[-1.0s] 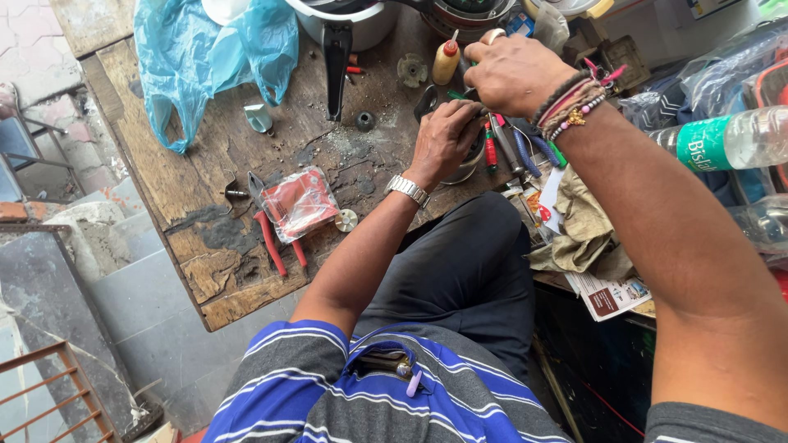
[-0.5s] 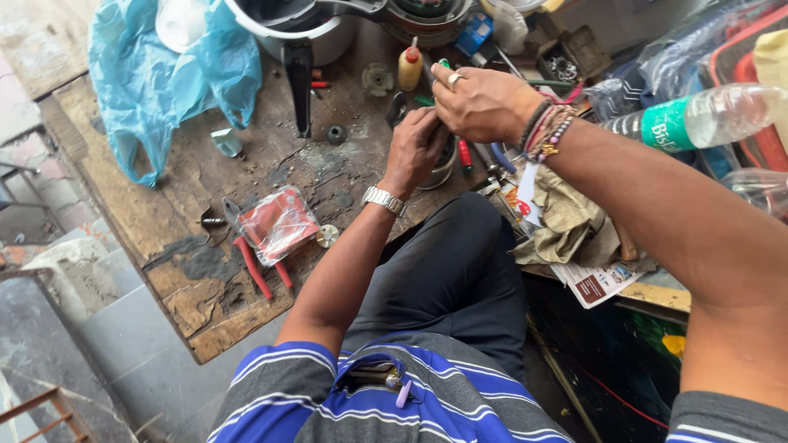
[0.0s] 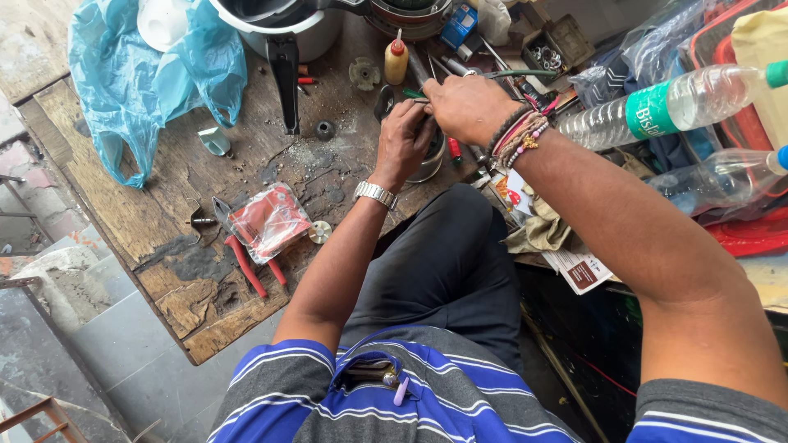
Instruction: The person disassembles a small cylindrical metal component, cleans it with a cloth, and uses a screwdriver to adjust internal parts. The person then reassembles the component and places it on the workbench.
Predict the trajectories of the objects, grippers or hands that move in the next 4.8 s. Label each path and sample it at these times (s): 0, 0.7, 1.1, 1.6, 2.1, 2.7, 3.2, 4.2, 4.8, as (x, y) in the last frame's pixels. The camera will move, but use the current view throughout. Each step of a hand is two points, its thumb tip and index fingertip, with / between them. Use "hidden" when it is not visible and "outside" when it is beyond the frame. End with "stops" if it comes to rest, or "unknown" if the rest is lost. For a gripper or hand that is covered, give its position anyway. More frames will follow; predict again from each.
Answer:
green-handled screwdriver: (416, 95) (436, 89) (449, 85) (424, 110) (423, 69) (429, 91) (433, 108) (417, 107) (423, 113)
metal tubular socket spanner: hidden hidden (442, 105) (423, 118) (416, 136) (423, 114) (428, 96) (429, 97) (421, 103)
left hand: (434, 121)/(431, 114) (436, 136)/(413, 94) (435, 160)/(407, 108) (433, 164)/(400, 108) (431, 164)/(409, 108) (431, 155)/(412, 104) (426, 117)/(422, 106) (419, 116)/(415, 107) (422, 123)/(420, 106)
right hand: (429, 111)/(439, 94) (433, 110)/(437, 105) (449, 95)/(459, 83) (429, 114)/(429, 106) (426, 120)/(426, 119) (411, 111)/(420, 95) (426, 116)/(446, 109) (445, 127)/(421, 89) (438, 147)/(421, 128)

